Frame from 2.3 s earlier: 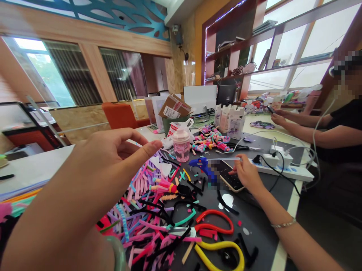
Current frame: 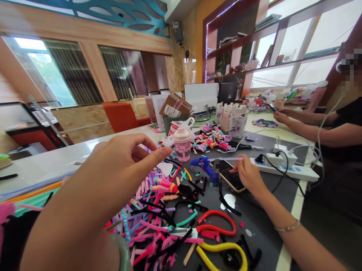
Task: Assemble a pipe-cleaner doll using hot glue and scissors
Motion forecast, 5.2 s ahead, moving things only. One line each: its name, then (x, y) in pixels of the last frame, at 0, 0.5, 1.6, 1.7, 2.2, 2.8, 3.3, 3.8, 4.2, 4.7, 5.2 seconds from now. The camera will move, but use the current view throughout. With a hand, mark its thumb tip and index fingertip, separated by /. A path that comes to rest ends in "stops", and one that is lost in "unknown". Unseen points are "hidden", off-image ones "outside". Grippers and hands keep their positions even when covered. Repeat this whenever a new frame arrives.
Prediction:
left hand: (178, 147)/(161, 163) (176, 149)/(160, 164) (167, 147)/(151, 162) (168, 149)/(151, 162) (168, 152)/(150, 166) (158, 172)/(156, 174) (158, 177)/(155, 176) unknown
right hand: (235, 158)/(234, 161) (238, 156)/(237, 159) (237, 158)/(240, 166) (235, 160)/(242, 169) (241, 165)/(243, 173) (237, 166)/(240, 176) (222, 183)/(232, 201) (207, 193)/(211, 198) (197, 188)/(200, 189) (179, 193)/(179, 188) (179, 184)/(178, 185)

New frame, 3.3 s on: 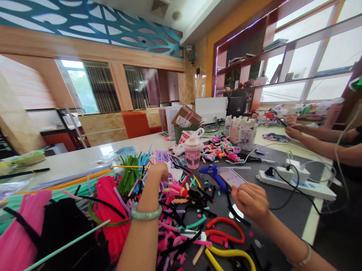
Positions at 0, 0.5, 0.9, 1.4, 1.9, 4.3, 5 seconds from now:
pink pipe-cleaner doll: (179, 190) (179, 190) (179, 190) (179, 190) (185, 181) (179, 175) (181, 175)
right hand: (231, 188)/(241, 206) (217, 196)/(221, 202) (207, 192)/(209, 194) (189, 196)/(189, 192) (190, 187)/(189, 188) (213, 185)/(217, 177) (212, 180)/(209, 176)

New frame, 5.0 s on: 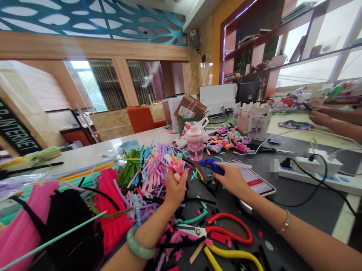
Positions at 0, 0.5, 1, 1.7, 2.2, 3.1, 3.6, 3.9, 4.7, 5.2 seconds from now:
left hand: (184, 171)/(180, 173) (169, 164)/(179, 171) (166, 165)/(179, 165) (182, 164)/(182, 166) (189, 171)/(176, 168) (175, 173)/(177, 162) (174, 175)/(176, 164) (175, 175)/(177, 165) (177, 174)/(177, 165) (179, 171)/(176, 165)
right hand: (215, 172)/(211, 168) (214, 173)/(212, 169) (213, 174)/(211, 170) (212, 174)/(213, 171) (213, 174)/(213, 171) (212, 174)/(212, 171) (209, 177)/(212, 177) stops

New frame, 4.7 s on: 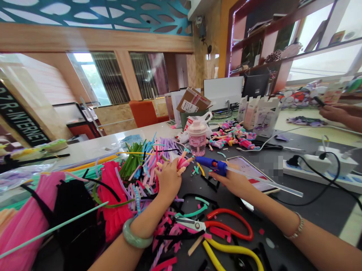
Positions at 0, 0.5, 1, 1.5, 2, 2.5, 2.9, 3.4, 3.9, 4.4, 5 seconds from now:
left hand: (178, 168)/(178, 160) (180, 166)/(177, 160) (180, 167)/(178, 163) (180, 167)/(178, 164) (181, 167)/(176, 165) (181, 166)/(177, 167) (181, 166)/(177, 167) (180, 167)/(177, 167) (179, 169)/(178, 167) (180, 169)/(179, 166) (180, 167)/(177, 163)

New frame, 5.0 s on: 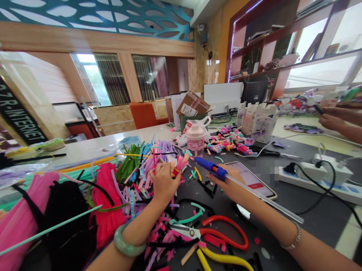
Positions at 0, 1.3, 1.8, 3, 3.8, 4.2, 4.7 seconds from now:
pink pipe-cleaner doll: (179, 167) (185, 167) (185, 167) (185, 167) (187, 166) stops
left hand: (178, 171)/(175, 167) (183, 173)/(181, 165) (184, 175)/(179, 165) (183, 174)/(182, 166) (184, 173)/(187, 168) stops

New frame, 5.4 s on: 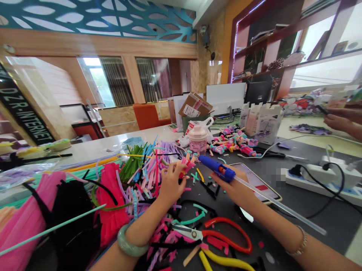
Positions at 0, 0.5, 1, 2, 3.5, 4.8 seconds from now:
right hand: (212, 173)/(214, 175) (212, 174)/(216, 179) (212, 174)/(217, 175) (211, 174)/(219, 178) (212, 172)/(221, 180) (213, 173)/(222, 180)

